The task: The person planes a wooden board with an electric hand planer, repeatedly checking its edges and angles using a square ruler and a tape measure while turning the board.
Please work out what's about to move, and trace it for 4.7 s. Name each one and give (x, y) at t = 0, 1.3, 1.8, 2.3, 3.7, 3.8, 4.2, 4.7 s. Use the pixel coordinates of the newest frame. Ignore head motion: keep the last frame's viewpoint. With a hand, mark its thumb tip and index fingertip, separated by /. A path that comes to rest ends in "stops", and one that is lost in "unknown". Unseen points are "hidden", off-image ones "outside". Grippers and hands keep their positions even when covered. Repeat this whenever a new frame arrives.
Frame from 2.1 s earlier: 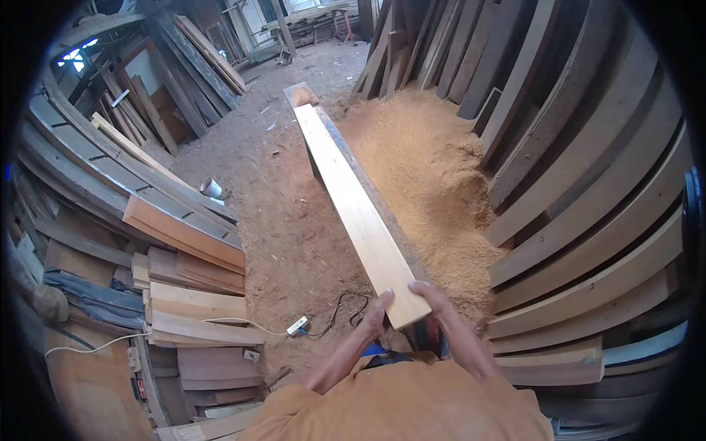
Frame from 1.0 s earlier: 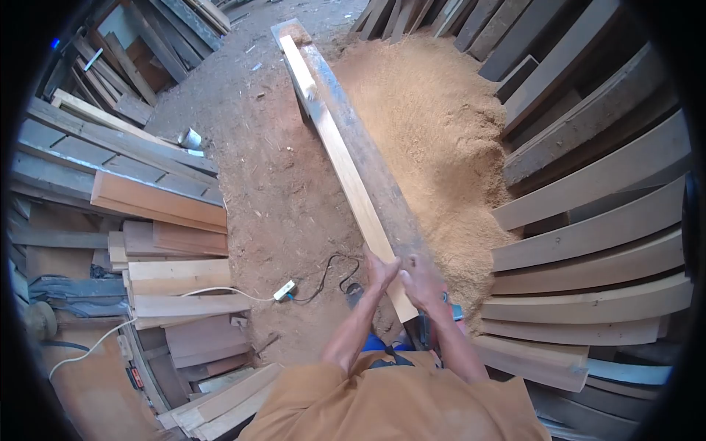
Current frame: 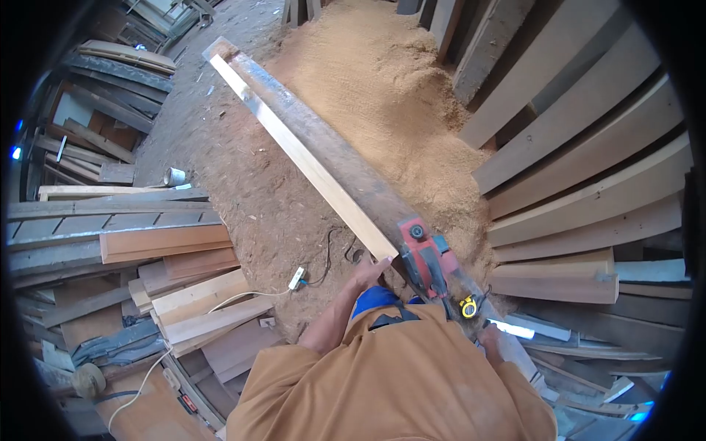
long pale wooden board: (298, 154) (236, 138) (134, 142) (102, 139) (84, 151) (91, 150) (77, 174) (73, 174)
metal try square with black handle: (502, 326) (331, 230) (223, 190) (142, 179) (147, 90) (135, 114) stops
left hand: (390, 259)/(383, 252) (347, 233)/(338, 219) (211, 191)/(238, 146) (149, 214)/(143, 208) (148, 136)/(148, 136) (141, 157)/(141, 157) (132, 178)/(131, 178) (129, 181)/(133, 172)
right hand: (481, 331)/(490, 329) (359, 257)/(378, 234) (255, 244)/(272, 138) (161, 220)/(161, 93) (128, 236)/(116, 111) (124, 228)/(118, 102) (137, 262)/(116, 154) (145, 266)/(114, 168)

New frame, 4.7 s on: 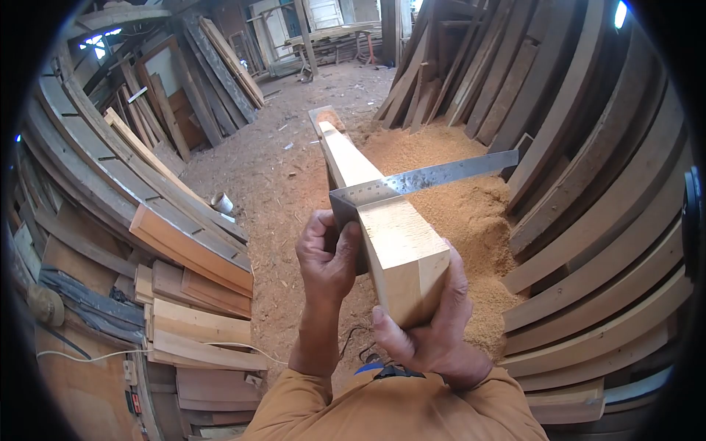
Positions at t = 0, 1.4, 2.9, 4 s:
long pale wooden board: (367, 190) (367, 240) (385, 254) (385, 254)
metal try square with black handle: (403, 183) hidden (427, 385) (392, 330)
red and teal electric hand planer: (459, 358) (459, 358) (464, 334) (369, 216)
left hand: (355, 225)/(350, 217) (405, 319)/(374, 298) (424, 405)/(426, 390) (376, 343)/(373, 342)
right hand: (379, 314)/(452, 238) (405, 385)/(423, 373) (469, 339)/(462, 335) (367, 200)/(364, 207)

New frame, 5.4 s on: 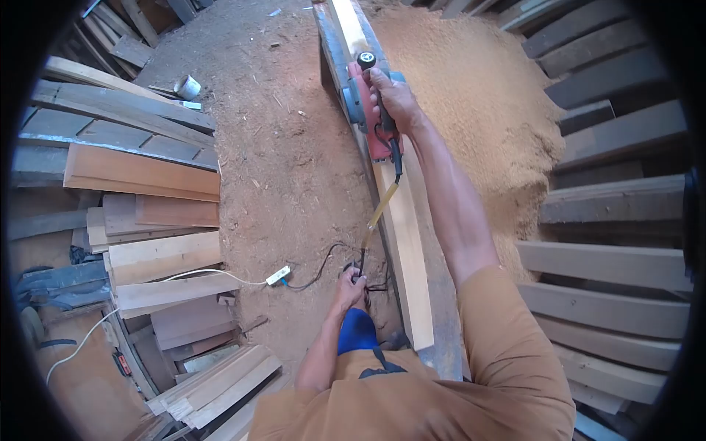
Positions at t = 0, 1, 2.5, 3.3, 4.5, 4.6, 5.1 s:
metal try square with black handle: (385, 281) (387, 295) (318, 216) (299, 248) (312, 238) (308, 235) (316, 177)
red and teal electric hand planer: (373, 107) (399, 151) (429, 324) (375, 104) (383, 92) (384, 87) (486, 293)
left hand: (364, 276)/(362, 277) (364, 302)/(361, 289) (320, 259)/(318, 256) (295, 284)/(293, 282) (303, 275)/(301, 273) (299, 274)/(296, 273) (303, 228)/(303, 223)
right hand: (373, 76)/(367, 88) (402, 126)/(394, 141) (431, 343)/(427, 322) (374, 79)/(373, 99) (378, 66)/(379, 86) (381, 60)/(380, 77) (489, 290)/(483, 288)

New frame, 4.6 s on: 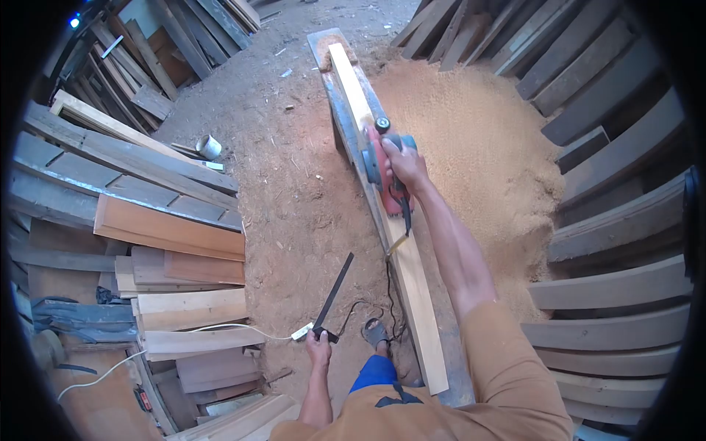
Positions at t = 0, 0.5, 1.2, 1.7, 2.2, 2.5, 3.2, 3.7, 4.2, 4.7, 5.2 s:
metal try square with black handle: (331, 298) (336, 250) (442, 306) (440, 318) (359, 307) (345, 326) (328, 294) (318, 284) (425, 263) (432, 260) (432, 312)
red and teal electric hand planer: (389, 168) (489, 342) (469, 409) (480, 411) (472, 407) (449, 384) (395, 202) (399, 192) (487, 341) (488, 362) (482, 375)
left hand: (323, 332)/(321, 331) (326, 294)/(326, 290) (405, 321)/(409, 318) (409, 329)/(411, 326) (350, 346)/(346, 343) (337, 362)/(334, 360) (320, 328)/(318, 324) (314, 323)/(312, 321) (392, 279)/(394, 276) (397, 277)/(399, 275) (408, 320)/(410, 320)
right hand: (385, 143)/(386, 157) (491, 338)/(487, 337) (468, 416)/(470, 404) (476, 421)/(474, 410) (472, 415)/(465, 409) (449, 392)/(443, 386) (393, 185)/(396, 204) (407, 167)/(399, 182) (492, 337)/(486, 335) (491, 362)/(484, 363) (481, 379)/(477, 373)

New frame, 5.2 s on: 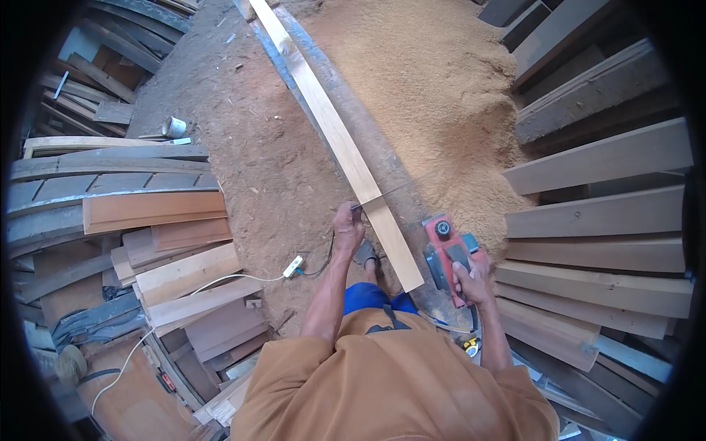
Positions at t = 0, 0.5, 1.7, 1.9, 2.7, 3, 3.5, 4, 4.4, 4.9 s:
long pale wooden board: (336, 138) (336, 138) (295, 123) (269, 93) (130, 107) (79, 203) hidden hidden hidden hidden
metal try square with black handle: (382, 196) (378, 180) (323, 261) (247, 209) (131, 153) (155, 83) (251, 12) (235, 16) (127, 147) (170, 167)
red and teal electric hand planer: (453, 259) (447, 282) (443, 278) stops
left hand: (357, 209)/(359, 208) (350, 215)/(351, 211) (340, 253)/(334, 246) (289, 242)/(281, 234) (138, 229)/(138, 225) (150, 176)/(147, 170) (190, 91)/(198, 83) (191, 96)/(196, 87) (144, 208)/(147, 209) (181, 219)/(183, 223)
right hand: (454, 265)/(451, 261) (452, 294)/(448, 293) (405, 388)/(481, 320) (356, 394)/(571, 369) unknown

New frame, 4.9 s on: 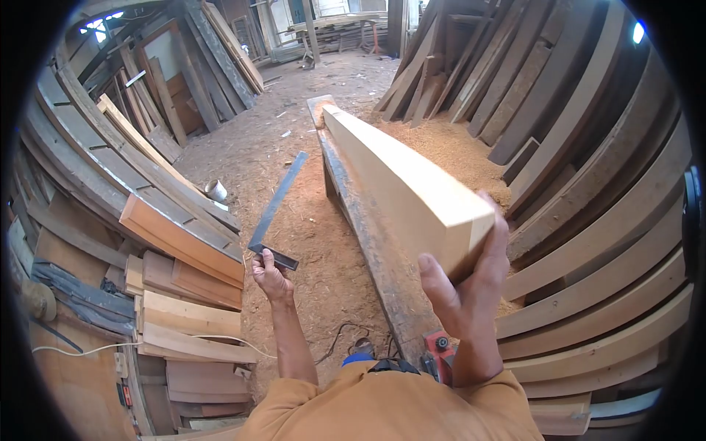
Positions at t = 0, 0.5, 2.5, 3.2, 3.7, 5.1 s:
long pale wooden board: (388, 174) (371, 220) (590, 400) (384, 235) (370, 229) (487, 249)
metal try square with black handle: (274, 209) (301, 213) outside hidden hidden hidden
red and teal electric hand planer: (438, 357) (438, 357) (438, 357) (442, 364) (449, 376) (452, 383)
left hand: (264, 249)/(264, 253) (286, 249)/(286, 252) unknown
right hand: (428, 260)/(476, 199) (413, 359)/(433, 341) outside (446, 379)/(457, 366) (449, 374)/(468, 357) (474, 312)/(492, 293)

